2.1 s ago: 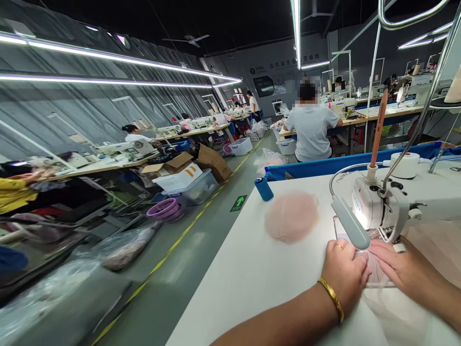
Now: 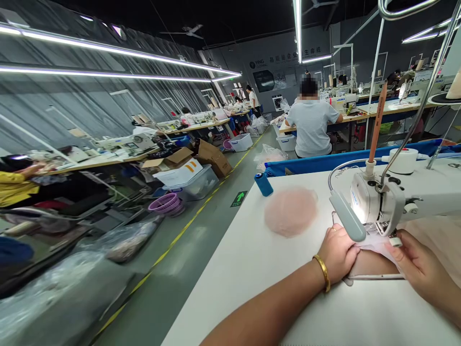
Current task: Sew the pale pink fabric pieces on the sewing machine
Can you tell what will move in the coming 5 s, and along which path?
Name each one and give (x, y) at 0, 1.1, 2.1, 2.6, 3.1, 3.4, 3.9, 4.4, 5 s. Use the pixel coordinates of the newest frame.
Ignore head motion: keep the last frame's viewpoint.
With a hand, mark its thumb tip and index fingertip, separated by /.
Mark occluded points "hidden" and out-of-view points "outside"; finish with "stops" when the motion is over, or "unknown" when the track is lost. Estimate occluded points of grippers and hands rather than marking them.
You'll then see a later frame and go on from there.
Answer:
sheer pale pink fabric piece: (375, 245) (376, 246) (370, 258) (368, 255) (367, 255) (372, 247) (372, 242) (370, 248) (367, 255)
left hand: (357, 247)/(360, 250) (360, 245)/(364, 250) (357, 261)/(358, 265) (353, 255)/(353, 260) (355, 252)/(359, 255) (352, 245)/(361, 248) (353, 239)/(358, 245) (357, 246)/(358, 247) (356, 251)/(357, 252)
right hand: (387, 245)/(384, 246) (383, 242)/(373, 236) (382, 281)/(372, 267) (382, 265)/(365, 264) (386, 266)/(367, 263) (380, 243)/(372, 244) (381, 241)/(375, 241) (379, 246)/(368, 244) (385, 259)/(366, 256)

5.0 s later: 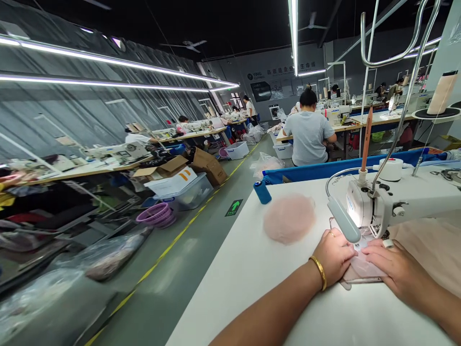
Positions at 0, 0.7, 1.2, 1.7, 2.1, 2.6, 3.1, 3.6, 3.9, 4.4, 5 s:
sheer pale pink fabric piece: (364, 259) (363, 259) (364, 258) (370, 253) (373, 256) (359, 242) (358, 243) (358, 244) (361, 243) (363, 246) (363, 246)
left hand: (354, 256)/(355, 257) (350, 259)/(352, 260) (351, 259)/(353, 262) (356, 256)/(361, 257) (356, 243)/(350, 259) (354, 236)/(353, 253) (353, 235)/(352, 252) (353, 236)/(354, 253) (354, 239)/(356, 254) (357, 248)/(359, 250) (351, 240)/(353, 245)
right hand: (382, 263)/(363, 260) (382, 260)/(363, 261) (379, 266)/(361, 259) (380, 249)/(369, 250) (390, 301)/(370, 292) (365, 248)/(364, 251) (364, 246)/(362, 248) (366, 244)/(363, 250) (370, 249)/(371, 257) (374, 248)/(371, 255) (376, 247)/(371, 249)

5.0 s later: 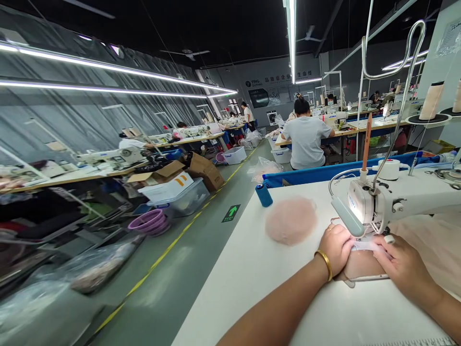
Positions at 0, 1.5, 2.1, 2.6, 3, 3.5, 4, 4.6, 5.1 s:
sheer pale pink fabric piece: (364, 245) (369, 251) (371, 248) (377, 253) (377, 256) (374, 240) stops
left hand: (352, 239)/(355, 245) (354, 245)/(355, 252) (361, 248)/(362, 254) (361, 235)/(350, 251) (372, 251)/(372, 257) (366, 240)/(372, 245) stops
right hand: (377, 245)/(372, 247) (442, 290)/(439, 297) outside unknown

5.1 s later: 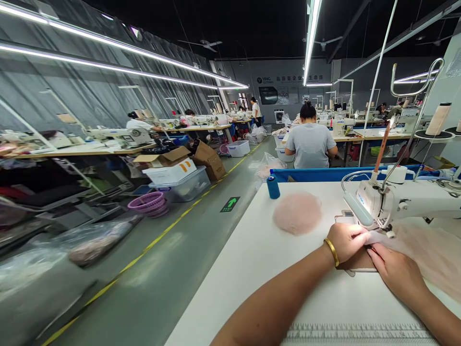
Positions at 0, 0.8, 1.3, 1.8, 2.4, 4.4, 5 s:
sheer pale pink fabric piece: (376, 237) (375, 238) (376, 238) (376, 238) (375, 239) (371, 252) (363, 255)
left hand: (368, 235)/(372, 239) (368, 235)/(372, 239) (369, 235)/(372, 240) (368, 234)/(373, 237) (368, 235)/(372, 238) (359, 259)/(357, 260) (356, 260)/(357, 255)
right hand: (372, 251)/(373, 258) (368, 251)/(371, 259) (368, 251)/(370, 256) (369, 251)/(372, 258) (371, 251)/(373, 258) (392, 272)/(376, 259) (373, 267)/(366, 264)

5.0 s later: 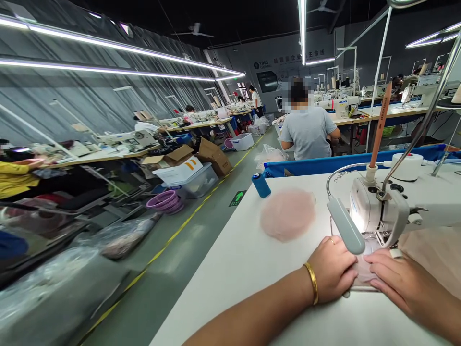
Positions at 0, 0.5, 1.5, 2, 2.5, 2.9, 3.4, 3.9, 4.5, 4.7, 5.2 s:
sheer pale pink fabric piece: (364, 267) (362, 265) (363, 265) (362, 266) (361, 263) (361, 258) (356, 257) (358, 262) (358, 262) (358, 261) (352, 253)
left hand: (355, 274)/(356, 268) (354, 259)/(356, 262) (356, 271)/(354, 273) (355, 271)/(356, 270) (353, 265)/(354, 264) (354, 261)/(356, 254) (353, 269)/(341, 254) (362, 294)/(348, 277) (362, 296)/(358, 283) (362, 293)/(361, 283) (360, 282)/(358, 279)
right hand: (376, 283)/(368, 277) (371, 282)/(361, 271) (374, 283)/(364, 271) (374, 280)/(364, 268) (374, 273)/(363, 259) (373, 269)/(362, 253) (381, 276)/(367, 260) (377, 279)/(361, 275) (384, 275)/(365, 270) (384, 272)/(366, 268) (382, 270)/(363, 266)

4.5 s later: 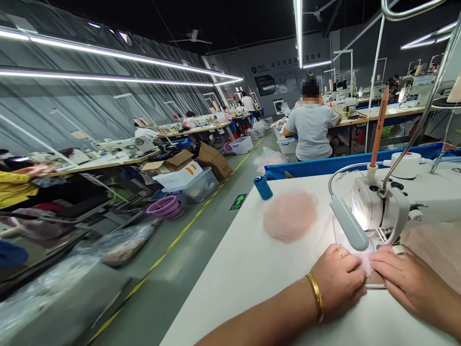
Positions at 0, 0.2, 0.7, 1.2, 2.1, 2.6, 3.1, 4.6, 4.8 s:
sheer pale pink fabric piece: (362, 259) (361, 258) (355, 251) (349, 240) (323, 322) (266, 306) (285, 220) (292, 216) (292, 216)
sheer pale pink fabric piece: hidden hidden hidden hidden hidden hidden hidden (376, 287) (361, 307)
left hand: (366, 293)/(362, 281) (366, 290)/(365, 280) (364, 280)/(362, 277) (360, 262)/(355, 259) (317, 303)/(316, 300) (275, 272)/(277, 266) unknown
right hand: (387, 271)/(369, 268) (387, 269)/(369, 266) (385, 268)/(366, 264) (380, 260)/(363, 244) (340, 290)/(338, 285) (300, 280)/(310, 279) (290, 185)/(294, 180) (431, 270)/(416, 252) (409, 290)/(394, 275)

